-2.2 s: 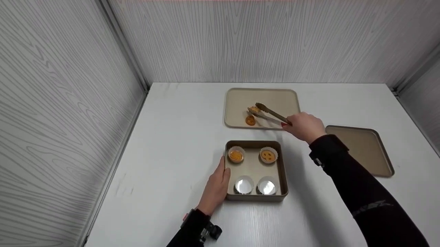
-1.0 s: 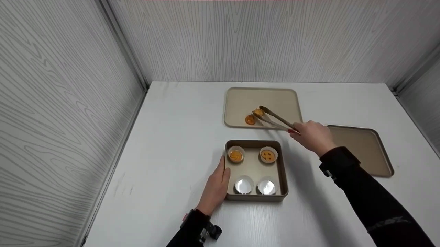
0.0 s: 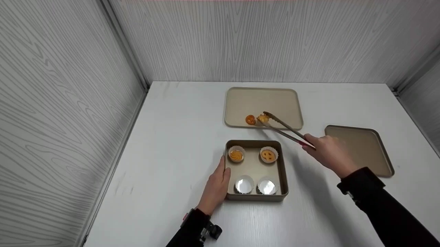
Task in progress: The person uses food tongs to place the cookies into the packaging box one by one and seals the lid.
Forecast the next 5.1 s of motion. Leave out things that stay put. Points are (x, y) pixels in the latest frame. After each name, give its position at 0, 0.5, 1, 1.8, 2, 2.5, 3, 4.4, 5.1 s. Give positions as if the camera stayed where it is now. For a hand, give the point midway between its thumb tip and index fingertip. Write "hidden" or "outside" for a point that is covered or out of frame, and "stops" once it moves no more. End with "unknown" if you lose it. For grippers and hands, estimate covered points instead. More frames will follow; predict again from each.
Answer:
metal tongs with red handle: (299, 136) (304, 139) (307, 143) (318, 156) (321, 160) (327, 170) (331, 181) (321, 183) (318, 181)
flower-shaped cookie: (263, 119) (266, 121) (266, 122) (266, 138) (266, 143) (268, 156) (269, 173) (266, 180) (262, 178)
silver foil baking cup: (267, 186) (267, 186) (267, 186) (267, 186) (267, 186) (267, 186) (267, 186) (264, 181) (263, 177)
right hand: (302, 142) (309, 146) (311, 148) (323, 161) (325, 165) (332, 171) (335, 182) (329, 185) (323, 183)

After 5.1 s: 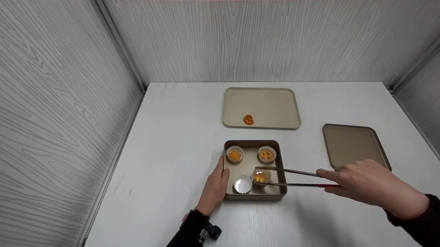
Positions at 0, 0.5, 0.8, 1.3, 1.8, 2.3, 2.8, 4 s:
metal tongs with red handle: (316, 180) (318, 180) (319, 179) (321, 174) (322, 165) (320, 153) (315, 142) (291, 132)
right hand: (321, 181) (322, 181) (321, 181) (324, 175) (325, 166) (322, 155) (316, 145) (291, 138)

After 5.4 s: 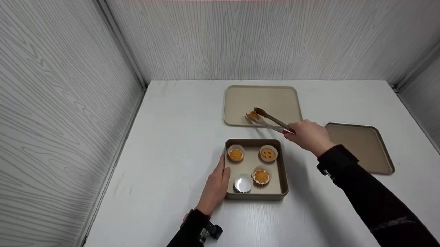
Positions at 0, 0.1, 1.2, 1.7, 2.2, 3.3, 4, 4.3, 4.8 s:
metal tongs with red handle: (285, 128) (285, 128) (287, 128) (291, 128) (295, 130) (301, 137) (307, 144) (308, 147) (308, 163)
pretzel-shaped cookie: (254, 115) (254, 115) (258, 112) (261, 110) (263, 108) (258, 110) (256, 118) (256, 124) (249, 149)
right hand: (287, 133) (288, 134) (289, 133) (293, 134) (299, 135) (303, 139) (308, 145) (311, 149) (309, 164)

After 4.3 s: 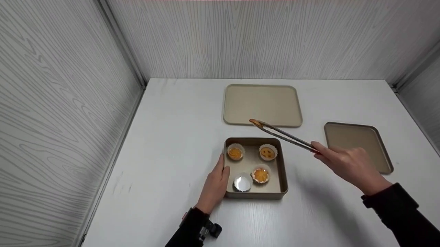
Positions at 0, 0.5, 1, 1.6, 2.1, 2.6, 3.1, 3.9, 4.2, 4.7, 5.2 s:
metal tongs with red handle: (309, 147) (308, 163) (305, 175) (302, 181) (301, 177) (301, 174) (302, 172) (303, 170) (305, 171) (313, 166) (325, 157)
pretzel-shaped cookie: (256, 123) (249, 148) (245, 166) (242, 177) (244, 172) (246, 167) (245, 165) (242, 173) stops
silver foil baking cup: (242, 182) (242, 182) (242, 182) (242, 182) (243, 177) (246, 168) (245, 166) (242, 173) stops
right hand: (311, 148) (309, 164) (307, 174) (305, 180) (302, 176) (303, 172) (302, 169) (305, 169) (305, 169) (313, 164) (327, 158)

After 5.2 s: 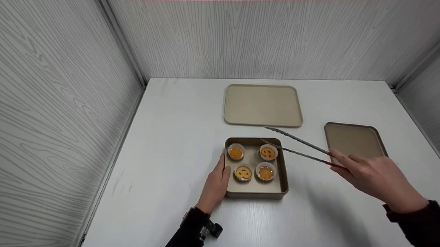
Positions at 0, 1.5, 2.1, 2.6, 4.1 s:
right hand: (328, 157) (336, 163) (333, 168) (325, 170) (340, 153)

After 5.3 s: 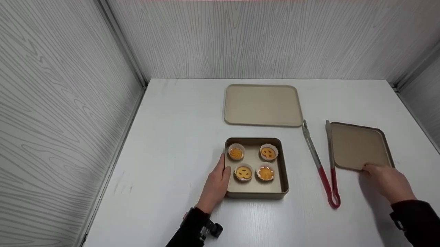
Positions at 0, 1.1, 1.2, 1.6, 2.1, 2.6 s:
square gold box lid: (362, 147) (390, 133) (388, 131) (375, 122) (354, 118) (333, 122)
right hand: (362, 169) (390, 152) (389, 149) (379, 140) (362, 140) (344, 140)

